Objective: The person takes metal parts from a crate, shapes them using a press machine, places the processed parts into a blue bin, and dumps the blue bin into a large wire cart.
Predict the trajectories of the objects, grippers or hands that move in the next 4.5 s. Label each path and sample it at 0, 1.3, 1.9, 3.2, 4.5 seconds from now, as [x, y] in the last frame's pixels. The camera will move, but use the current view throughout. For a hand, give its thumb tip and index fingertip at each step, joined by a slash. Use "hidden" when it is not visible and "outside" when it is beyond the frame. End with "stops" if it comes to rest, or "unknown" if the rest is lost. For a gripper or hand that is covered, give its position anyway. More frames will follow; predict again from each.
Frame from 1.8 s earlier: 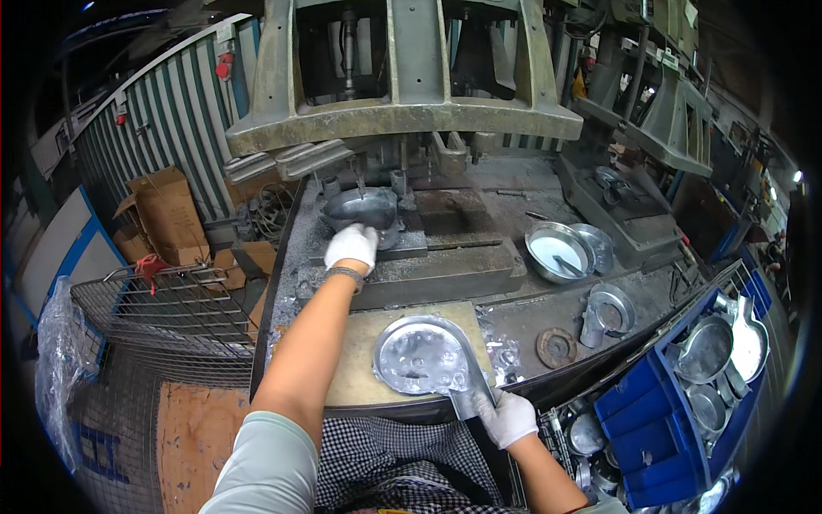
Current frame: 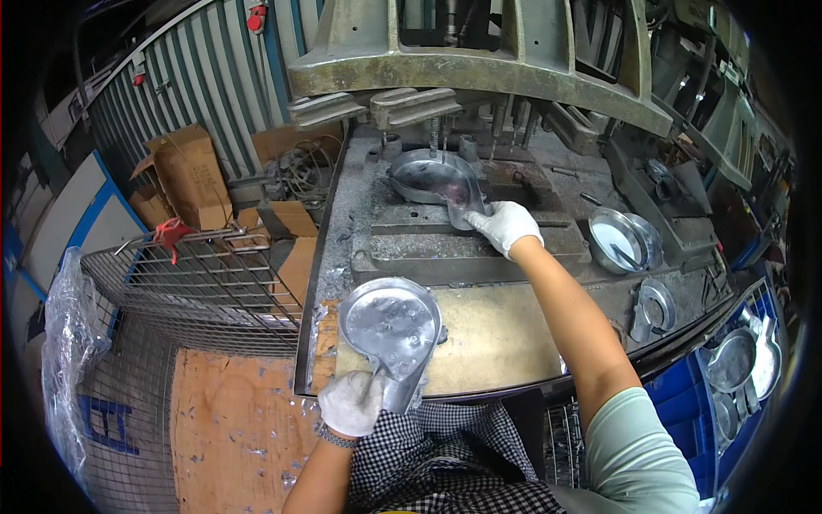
round metal casting with spout: [390, 329] hidden hidden [295, 395] hidden
round metal casting with spout: [767, 362] [743, 407] [746, 388] hidden [529, 328]
left hand: [378, 377]/[369, 388] [480, 408]/[479, 411] [422, 451]/[415, 444] [291, 412]/[288, 407] [456, 211]/[431, 210]
right hand: [468, 218]/[486, 219] [743, 429]/[744, 436] [741, 344]/[755, 330] [459, 400]/[468, 357] [550, 376]/[570, 353]

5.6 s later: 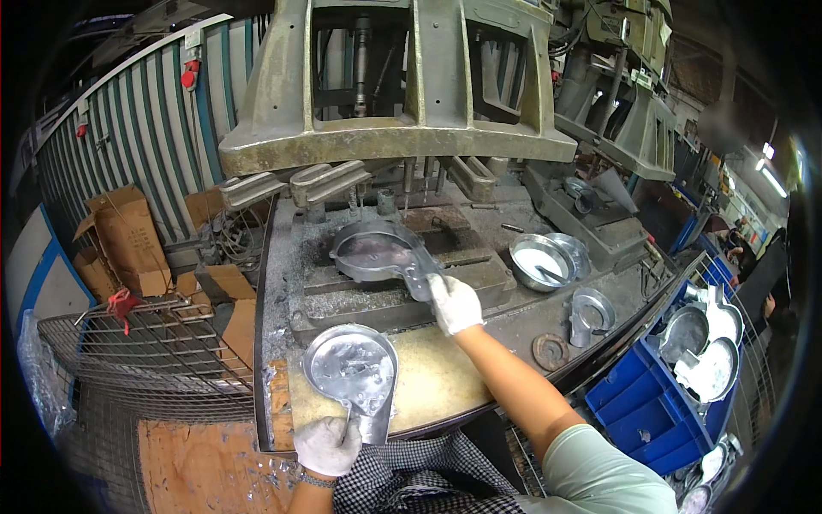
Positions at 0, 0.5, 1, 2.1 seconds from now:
round metal casting with spout: [376, 253] [357, 236] [361, 234] [382, 237]
left hand: [352, 424]/[340, 438] [352, 424]/[341, 437] [348, 424]/[340, 434] [359, 419]/[355, 409]
right hand: [432, 274]/[433, 285] [401, 257]/[409, 271] [392, 260]/[401, 271] [632, 383]/[629, 394]

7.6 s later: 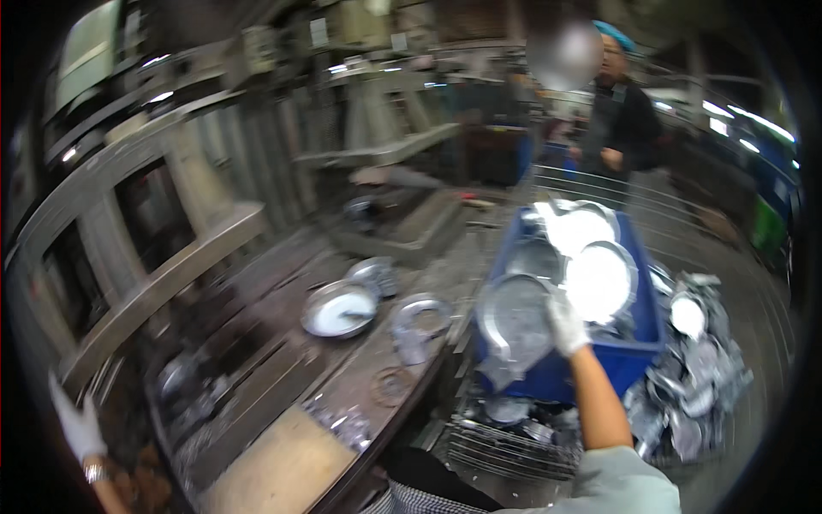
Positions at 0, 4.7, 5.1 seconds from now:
round metal casting with spout: [516, 321] [181, 384] [181, 384]
round metal casting with spout: [598, 281] [584, 294] [593, 285]
right hand: [547, 304]/[556, 291] [616, 289]/[621, 284] [626, 279]/[630, 272]

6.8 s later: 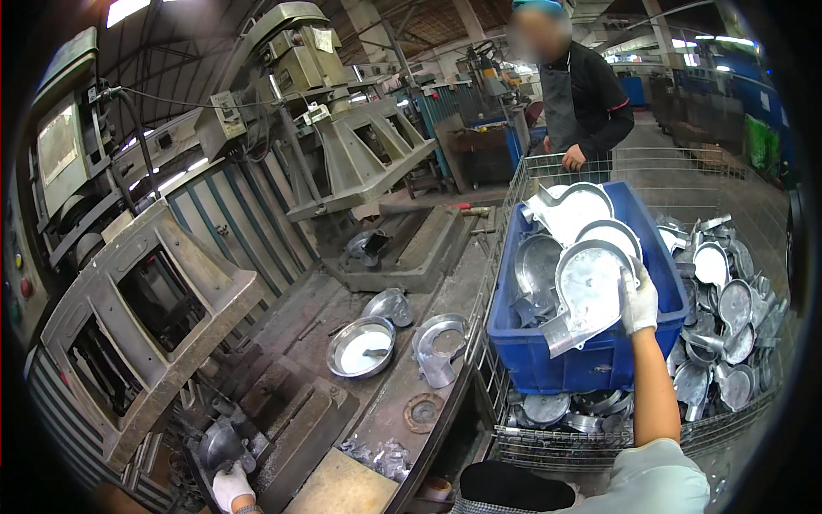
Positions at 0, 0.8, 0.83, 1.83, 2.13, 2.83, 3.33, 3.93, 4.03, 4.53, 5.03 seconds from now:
round metal casting with spout: [221, 446] [223, 452] [224, 454] outside [343, 511] [346, 512] outside outside outside outside [370, 497]
round metal casting with spout: [593, 285] [592, 285] [592, 285] [576, 278] [436, 415] [419, 455] [396, 475] [379, 468] [373, 471] [373, 477] hidden
left hand: [237, 463]/[233, 466] [234, 472]/[233, 477] [235, 475]/[233, 479] outside outside outside outside outside outside outside outside
right hand: [625, 270]/[630, 260] [623, 271]/[628, 262] [624, 271]/[628, 262] [608, 281]/[601, 261] [447, 390]/[438, 373] [426, 424]/[417, 412] [412, 437]/[405, 422] [392, 428]/[388, 420] [385, 429]/[382, 424] [374, 439]/[371, 434] [392, 454]/[387, 448]

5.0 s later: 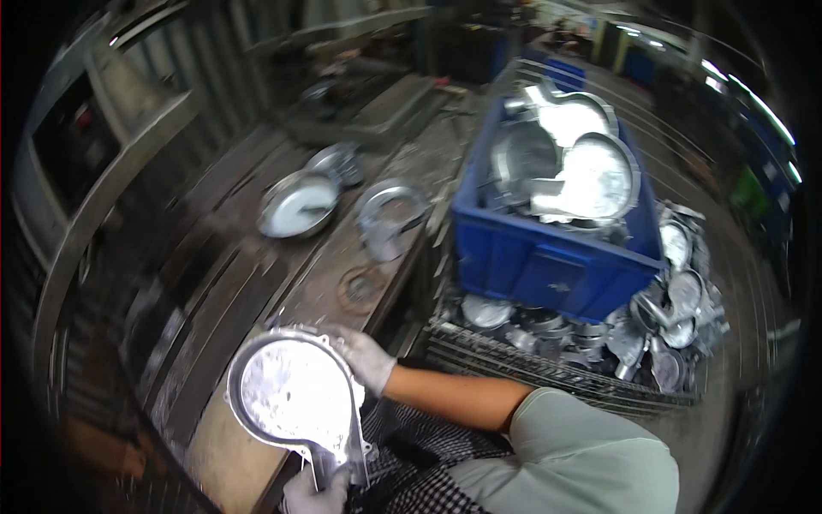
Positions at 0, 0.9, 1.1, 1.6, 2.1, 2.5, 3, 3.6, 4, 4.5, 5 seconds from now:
round metal casting with spout: [295, 392] [676, 193] [685, 219] [647, 241] [648, 233] [642, 221] [542, 286] [645, 159] [711, 165] [717, 162] [669, 129]
round metal casting with spout: hidden hidden hidden hidden hidden hidden [589, 344] [685, 279] [718, 254] [724, 275] [716, 253]
left hand: [336, 469]/[326, 459] [468, 203]/[445, 161] [461, 196]/[447, 184] [445, 223]/[429, 207] [424, 238]/[410, 233] [463, 214]/[413, 201] [608, 412]/[562, 317] [628, 159]/[622, 193] [714, 145]/[701, 179] [714, 134]/[705, 165] [640, 114]/[671, 136]
right hand: [324, 339]/[318, 330] [698, 227]/[686, 220] [701, 248]/[689, 240] [670, 256]/[651, 254] [675, 235]/[661, 233] [669, 220]/[651, 217] [613, 268]/[586, 262] [726, 267]/[708, 255] [744, 251]/[732, 246] [749, 275]/[738, 271] [744, 255]/[733, 252]

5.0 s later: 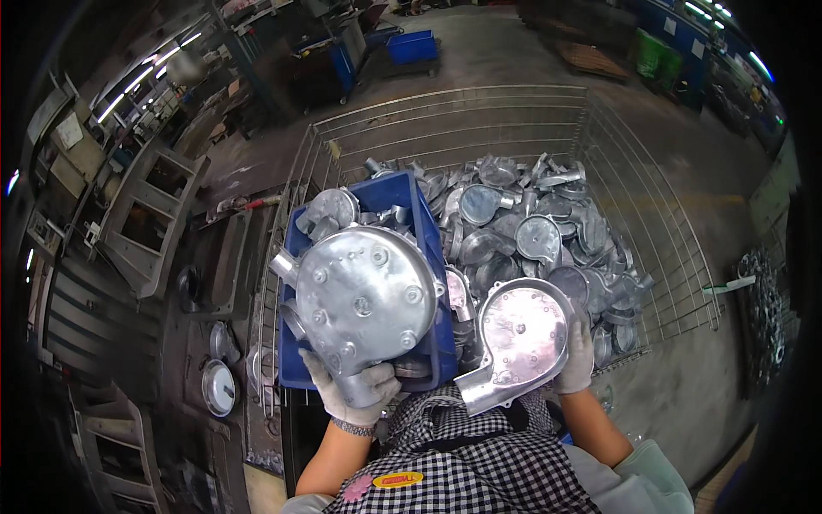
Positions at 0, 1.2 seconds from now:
left hand: [297, 355]/[352, 330] [260, 368]/[342, 321]
right hand: [576, 319]/[569, 303] [562, 320]/[549, 307]

